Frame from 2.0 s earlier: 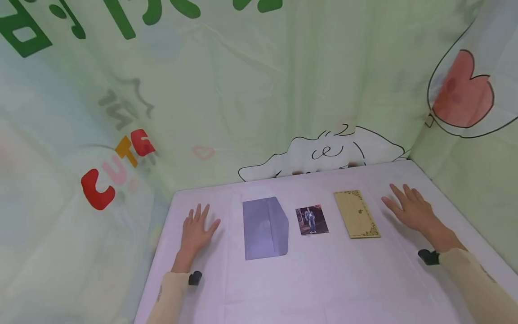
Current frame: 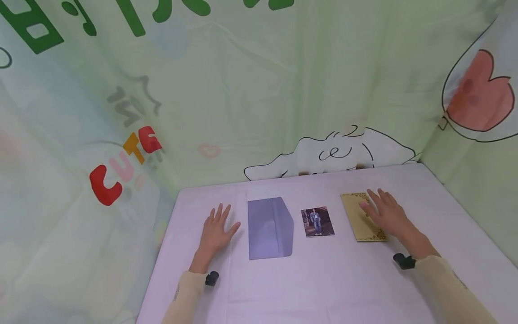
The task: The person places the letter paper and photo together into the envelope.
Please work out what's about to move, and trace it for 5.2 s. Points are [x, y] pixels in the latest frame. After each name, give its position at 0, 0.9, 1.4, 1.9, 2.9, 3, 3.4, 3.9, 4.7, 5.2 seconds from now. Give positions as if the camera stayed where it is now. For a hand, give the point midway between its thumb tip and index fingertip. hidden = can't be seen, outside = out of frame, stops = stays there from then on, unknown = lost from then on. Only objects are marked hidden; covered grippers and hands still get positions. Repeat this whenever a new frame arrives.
right hand: [376, 197] [366, 200] [355, 201] [345, 203] [327, 205] [326, 205] [319, 207] [309, 211] [297, 219] [296, 223]

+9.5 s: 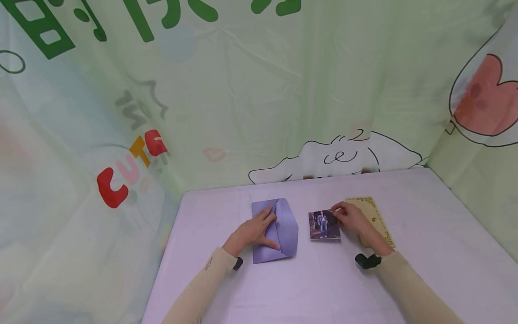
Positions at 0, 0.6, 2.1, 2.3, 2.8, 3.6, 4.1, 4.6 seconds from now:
small dark photo: [325, 225] [315, 223] [289, 228] [285, 229] [277, 232] [274, 232] [274, 232] hidden
right hand: [344, 211] [335, 209] [304, 213] [301, 213] [293, 217] [288, 218] [290, 216] [299, 219]

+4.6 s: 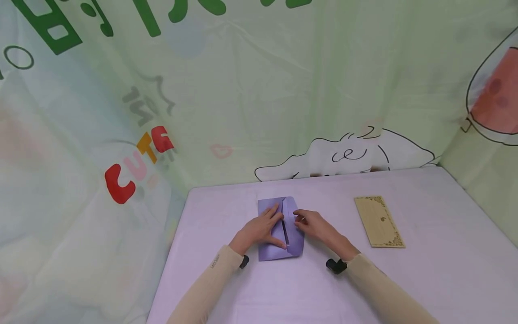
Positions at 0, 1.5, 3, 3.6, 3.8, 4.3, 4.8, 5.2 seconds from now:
tan folded letter paper: [379, 221] [379, 221] [379, 222] [381, 222] [379, 221] [374, 221] [366, 223] [359, 224]
right hand: [306, 218] [379, 208] [403, 213] [406, 213] [404, 213] [397, 212] [388, 213] [381, 214]

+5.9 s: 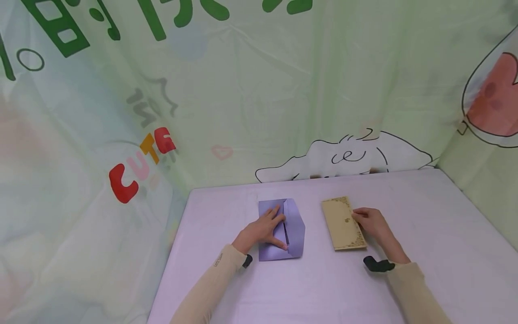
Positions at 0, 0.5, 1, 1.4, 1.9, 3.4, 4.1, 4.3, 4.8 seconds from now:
tan folded letter paper: [343, 223] [331, 224] [322, 224] [317, 226] [312, 224] [304, 224] [294, 226] [292, 226] [288, 227]
right hand: [365, 213] [352, 213] [343, 213] [337, 215] [335, 214] [325, 214] [317, 217] [314, 217] [307, 218]

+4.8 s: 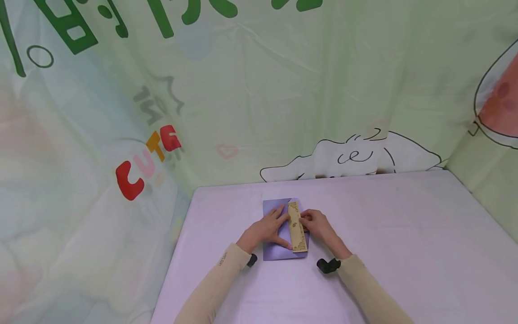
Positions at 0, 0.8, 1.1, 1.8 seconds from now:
right hand: [312, 218] [303, 219] [300, 219] [309, 220]

